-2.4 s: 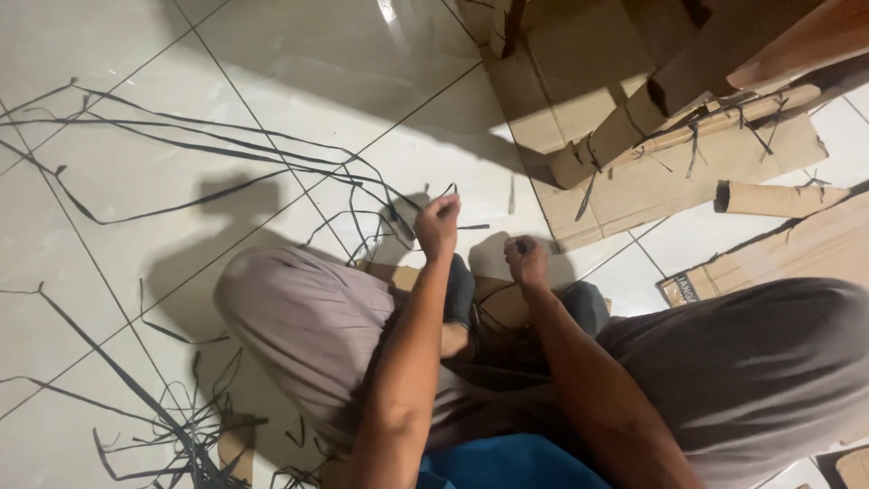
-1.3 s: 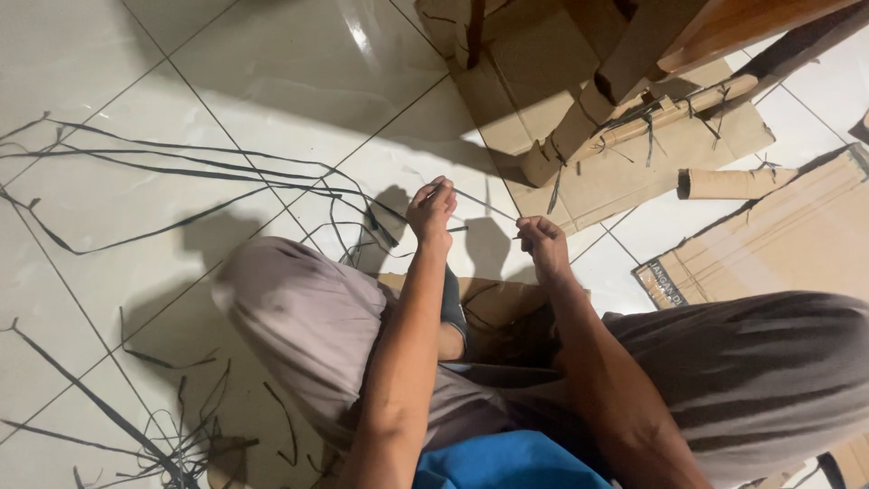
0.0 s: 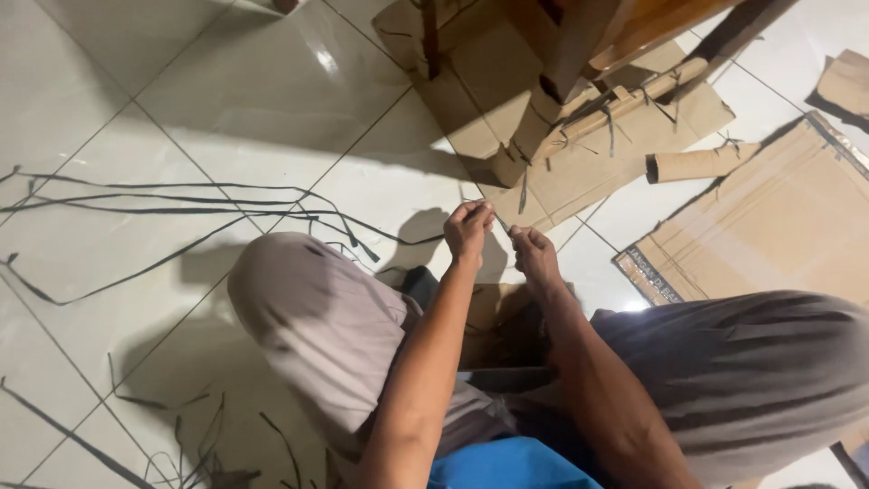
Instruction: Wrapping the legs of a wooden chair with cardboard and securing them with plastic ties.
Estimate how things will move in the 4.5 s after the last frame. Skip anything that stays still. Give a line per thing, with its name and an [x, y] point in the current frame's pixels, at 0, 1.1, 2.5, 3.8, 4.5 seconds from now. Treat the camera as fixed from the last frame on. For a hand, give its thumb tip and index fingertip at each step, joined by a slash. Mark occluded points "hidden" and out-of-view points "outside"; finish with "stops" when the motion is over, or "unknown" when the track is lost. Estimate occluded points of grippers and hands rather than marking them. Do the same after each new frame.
short black plastic tie: [498, 219] [525, 186] stops
small metal snips: [517, 244] [557, 188] [552, 195] [541, 202] [542, 203]
left hand: [489, 205]/[485, 201] [498, 192]/[487, 187] [506, 192]/[502, 189] [522, 202]/[519, 199] [507, 210]/[517, 203]
right hand: [517, 227]/[514, 237] [563, 180]/[555, 181] [551, 201]/[546, 198] [538, 209]/[543, 207] [532, 192]/[532, 191]

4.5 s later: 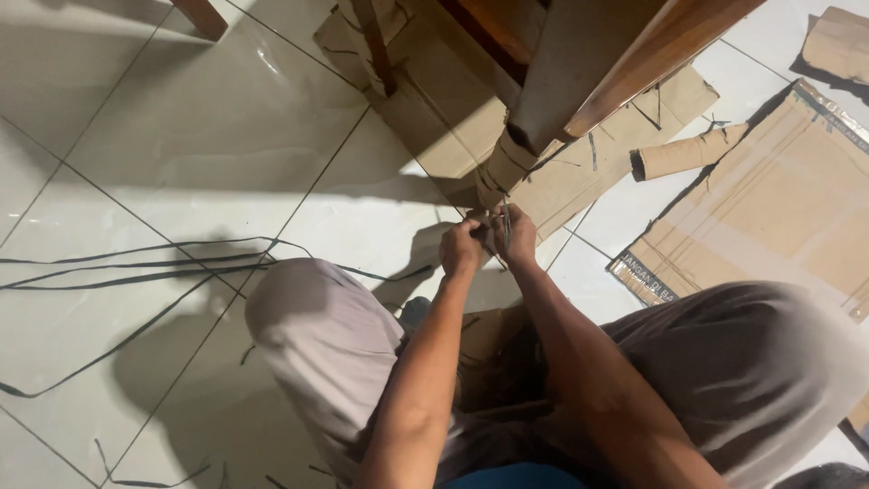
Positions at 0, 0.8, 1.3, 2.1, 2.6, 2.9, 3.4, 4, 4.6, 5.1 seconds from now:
left hand: [473, 236]/[481, 227] [482, 219]/[479, 220] [482, 209]/[487, 209] [482, 226]/[484, 222] [463, 212]/[465, 213] [468, 219]/[471, 216] [463, 208]/[464, 215] [493, 232]/[492, 231] [484, 235]/[484, 233] [483, 218]/[485, 219]
right hand: [494, 217]/[493, 215] [491, 226]/[493, 230] [492, 217]/[492, 227] [494, 226]/[492, 221] [511, 214]/[512, 217] [521, 217]/[522, 217] [524, 219]/[528, 222] [490, 240]/[494, 242] [496, 220]/[497, 223] [495, 220]/[496, 221]

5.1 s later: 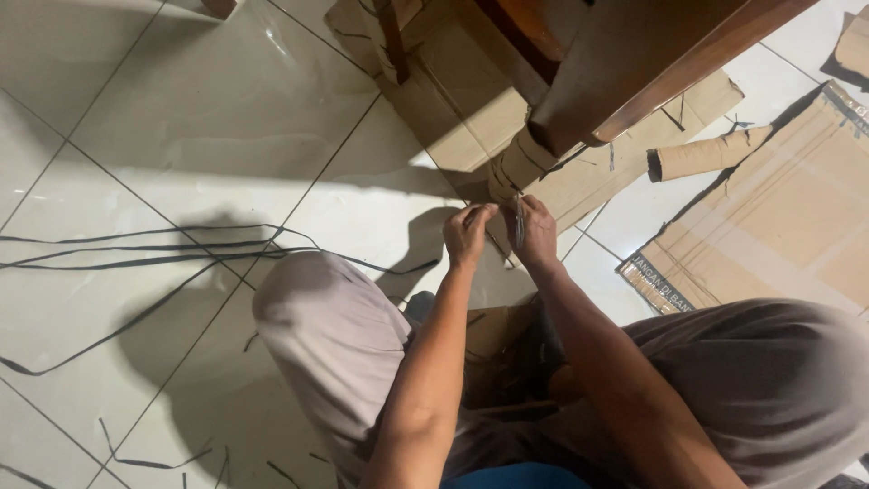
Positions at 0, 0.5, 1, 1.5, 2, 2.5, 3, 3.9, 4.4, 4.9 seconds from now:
short black plastic tie: [504, 202] [500, 191] [504, 194] [503, 193] [503, 192] [502, 193] [503, 194] [498, 190] [494, 189] [501, 171]
small metal snips: [520, 221] [515, 212] [517, 213] [516, 214] [516, 211] [517, 211] [515, 212] [513, 211] [506, 210] [546, 197]
left hand: [494, 206]/[496, 207] [498, 193]/[490, 195] [498, 196]/[494, 199] [500, 198]/[491, 202] [496, 201]/[494, 198] [494, 195]/[494, 197] [501, 199]/[499, 198] [485, 194]/[474, 192] [478, 183]/[476, 181] [471, 116]/[471, 123]
right hand: [506, 208]/[507, 209] [500, 204]/[501, 205] [503, 200]/[511, 202] [508, 210]/[506, 213] [506, 207]/[505, 208] [500, 200]/[506, 204] [499, 198]/[505, 206] [511, 205]/[509, 207] [498, 206]/[502, 209] [553, 173]/[544, 178]

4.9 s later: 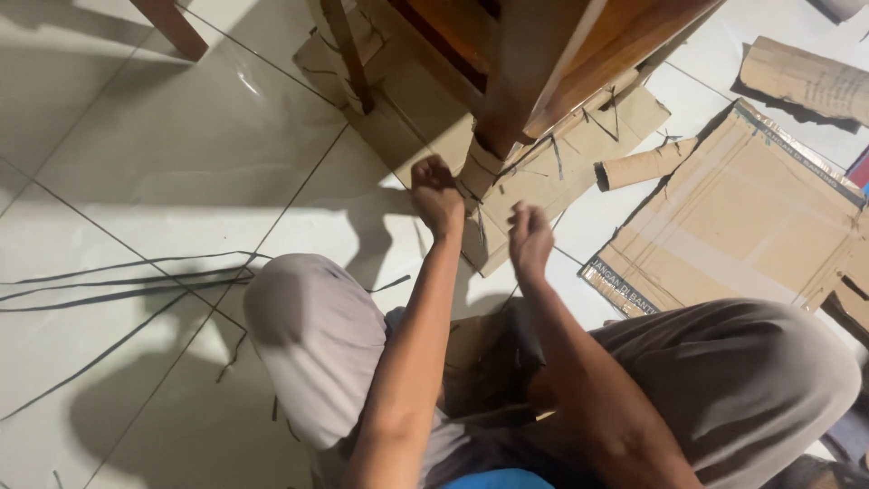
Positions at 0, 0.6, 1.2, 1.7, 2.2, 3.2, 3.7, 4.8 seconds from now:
wooden chair with cardboard-wrapped legs: [536, 54] [584, 22] [583, 41] [535, 47] [497, 2] [466, 5] [456, 11] [476, 49]
left hand: [441, 157]/[442, 163] [588, 94]/[537, 147] [492, 108]/[497, 94] [351, 101]/[333, 110] [336, 97]/[307, 94] [241, 8]/[188, 15] [395, 107]/[309, 128] [356, 106]/[304, 42]
right hand: [521, 206]/[512, 211] outside/[727, 8] [718, 21]/[681, 45] [611, 111]/[571, 154] [753, 34]/[790, 24] [688, 110]/[660, 144] [674, 60]/[660, 87] [569, 163]/[568, 166]

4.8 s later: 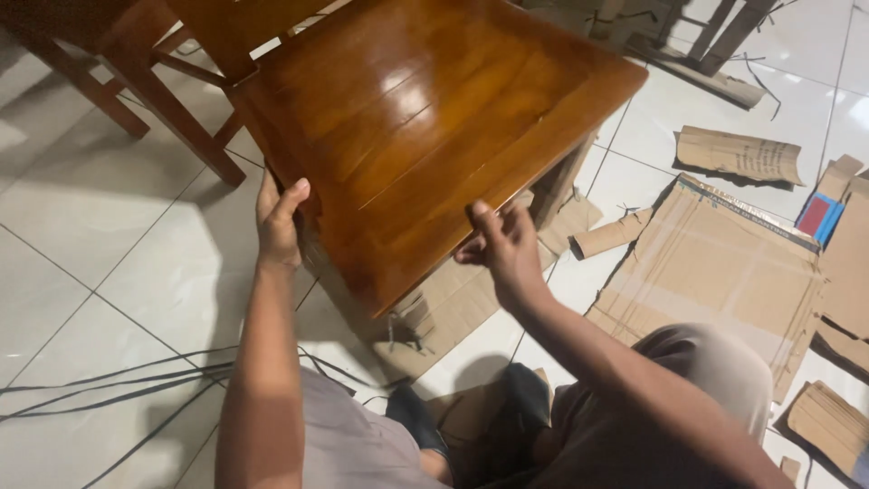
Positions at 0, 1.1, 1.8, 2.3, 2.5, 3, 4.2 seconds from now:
wooden chair with cardboard-wrapped legs: [428, 136] [420, 137] [394, 122] [367, 148] stops
cardboard sheet with printed tape: [713, 278] [713, 278] [713, 278] [713, 278] [713, 278] [713, 278] [767, 279]
left hand: [319, 177]/[283, 139] [345, 254]/[356, 238] [217, 224]/[239, 201] [547, 274]/[566, 272] [606, 306]/[618, 303] [598, 375]/[593, 362] [584, 337]/[576, 338]
right hand: [480, 203]/[488, 208] [577, 88]/[599, 76] [556, 136]/[571, 129] [598, 232]/[595, 229] [622, 305]/[614, 311] [635, 388]/[623, 397] [631, 362]/[623, 369]

